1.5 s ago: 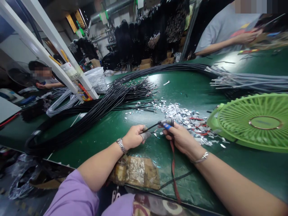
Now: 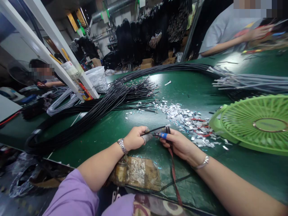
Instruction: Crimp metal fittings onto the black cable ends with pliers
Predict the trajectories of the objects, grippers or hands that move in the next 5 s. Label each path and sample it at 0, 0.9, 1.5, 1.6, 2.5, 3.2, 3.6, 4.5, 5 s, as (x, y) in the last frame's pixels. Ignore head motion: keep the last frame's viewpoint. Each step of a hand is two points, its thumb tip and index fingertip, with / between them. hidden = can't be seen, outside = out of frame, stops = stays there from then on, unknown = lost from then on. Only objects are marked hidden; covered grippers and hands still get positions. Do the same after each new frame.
black cable: (153, 130) (153, 131) (152, 134) (153, 132) (152, 130) (152, 130) (152, 131) (142, 118) (151, 129)
black cable: (154, 135) (154, 136) (154, 139) (153, 138) (152, 134) (153, 135) (153, 135) (144, 127) (153, 137)
left hand: (153, 136)/(148, 139) (156, 138)/(148, 139) (156, 141)/(148, 141) (155, 139)/(148, 139) (152, 136)/(147, 137) (151, 135)/(147, 137) (149, 136)/(147, 138) (143, 128)/(141, 131) (153, 136)/(148, 138)
right hand: (158, 135)/(158, 134) (160, 134)/(158, 136) (157, 136)/(159, 140) (156, 135)/(158, 139) (157, 130)/(159, 135) (156, 134)/(155, 135) (157, 131)/(158, 135) (156, 133)/(153, 130) (158, 134)/(156, 125)

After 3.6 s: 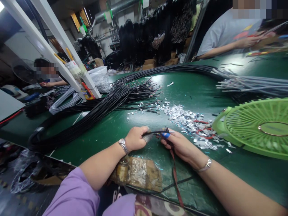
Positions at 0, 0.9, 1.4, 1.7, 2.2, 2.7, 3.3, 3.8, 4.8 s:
black cable: (154, 132) (144, 119) (153, 130) (153, 129) (153, 129) (153, 129) (153, 127) (150, 126) (154, 129)
black cable: (155, 136) (146, 127) (155, 138) (154, 137) (154, 137) (154, 137) (154, 135) (152, 133) (154, 137)
small pliers with red strap: (167, 134) (168, 135) (174, 134) (172, 134) (170, 136) (170, 136) (169, 135) (172, 133) (170, 133)
left hand: (151, 137)/(149, 138) (145, 128)/(143, 131) (155, 136)/(149, 139) (155, 136)/(150, 139) (155, 136)/(149, 138) (157, 136)/(150, 138) (155, 134)/(149, 137) (153, 133)/(148, 136) (156, 137)/(150, 139)
right hand: (159, 132)/(160, 136) (158, 134)/(156, 130) (161, 135)/(159, 126) (158, 136)/(157, 128) (160, 137)/(159, 132) (160, 135)/(158, 131) (161, 135)/(158, 130) (160, 131)/(159, 129) (158, 136)/(158, 133)

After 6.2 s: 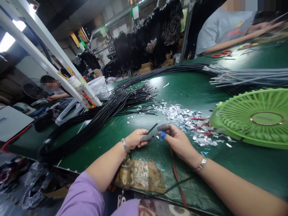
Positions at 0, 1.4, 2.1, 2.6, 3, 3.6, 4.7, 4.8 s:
black cable: (152, 129) (153, 133) (152, 145) (147, 138) (149, 139) (134, 121) outside outside
black cable: (153, 137) (153, 141) (150, 147) (151, 145) (151, 146) (140, 127) outside outside
small pliers with red strap: (168, 133) (166, 139) (166, 146) (171, 133) (165, 146) (172, 128) outside outside
left hand: (155, 136)/(150, 140) (155, 141)/(150, 144) (156, 151)/(149, 149) (152, 146)/(148, 145) (151, 148)/(146, 145) (139, 130)/(138, 131) outside outside
right hand: (157, 131)/(159, 130) (155, 143)/(157, 144) (154, 144)/(163, 152) (158, 135)/(163, 139) (159, 147)/(158, 149) (164, 125)/(161, 134) outside outside

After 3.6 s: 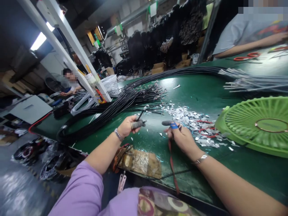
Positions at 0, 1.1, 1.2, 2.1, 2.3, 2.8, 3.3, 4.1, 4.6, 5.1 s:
black cable: (140, 116) (108, 201) (108, 201) (119, 195) (120, 195) (96, 193) (98, 190) (90, 179) (55, 87) (140, 112)
black cable: (145, 122) (116, 197) (116, 198) (127, 193) (127, 193) (107, 187) (109, 189) (102, 175) (67, 85) (144, 109)
small pliers with red strap: (174, 126) (137, 206) (136, 195) (132, 187) (133, 186) (138, 189) (137, 193) (142, 200) hidden hidden
left hand: (143, 123)/(143, 125) (111, 207)/(115, 200) (111, 208)/(116, 201) (122, 200)/(125, 196) (123, 200)/(125, 196) (102, 196)/(109, 195) (107, 191)/(109, 195) (96, 177)/(106, 179) (65, 86)/(81, 88) (142, 112)/(144, 111)
right hand: (168, 122)/(164, 130) (134, 209)/(144, 213) (129, 195)/(138, 205) (122, 175)/(127, 184) (125, 173)/(126, 183) (132, 179)/(134, 191) (131, 187)/(133, 193) (135, 209)/(135, 205) unknown

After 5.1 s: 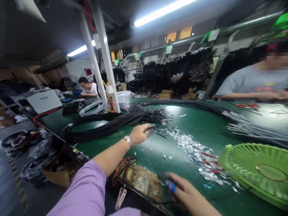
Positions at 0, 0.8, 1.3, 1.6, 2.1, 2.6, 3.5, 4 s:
black cable: (149, 128) (160, 146) (161, 152) (163, 159) (162, 157) (164, 156) (160, 153) (161, 159)
black cable: (154, 127) (157, 134) stops
small pliers with red strap: hidden (181, 154) (179, 157) (176, 158) (173, 157) (173, 158) (181, 154) (175, 159)
left hand: (152, 129)/(153, 128) (163, 147)/(158, 152) (159, 154)/(158, 156) (159, 159)/(159, 162) (161, 160)/(158, 161) (154, 158)/(157, 157) (161, 155)/(158, 157) (159, 162)/(158, 163)

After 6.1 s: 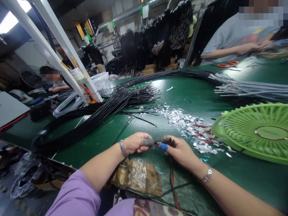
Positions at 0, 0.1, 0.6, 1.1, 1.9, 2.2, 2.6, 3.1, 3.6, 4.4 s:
black cable: (154, 143) (154, 144) (155, 150) (154, 146) (154, 146) (153, 147) (154, 149) (148, 141) (148, 143) (147, 135)
small pliers with red strap: (170, 143) (170, 144) (170, 146) (171, 140) (166, 143) (169, 142) (165, 144) (166, 150) (162, 152) (160, 140)
left hand: (157, 142)/(151, 146) (157, 143)/(151, 146) (157, 154)/(151, 153) (152, 148)/(149, 149) (154, 152)/(150, 151) (153, 150)/(150, 149) (154, 153)/(150, 152) (151, 147)/(148, 145) (151, 148)/(148, 145) (144, 138)/(144, 137)
right hand: (156, 144)/(158, 146) (157, 146)/(159, 148) (159, 153)/(160, 153) (161, 146)/(162, 146) (154, 146)/(160, 144) (159, 150)/(162, 145) (155, 149)/(159, 147) (165, 142)/(161, 159) (159, 150)/(157, 159) (160, 142)/(157, 142)

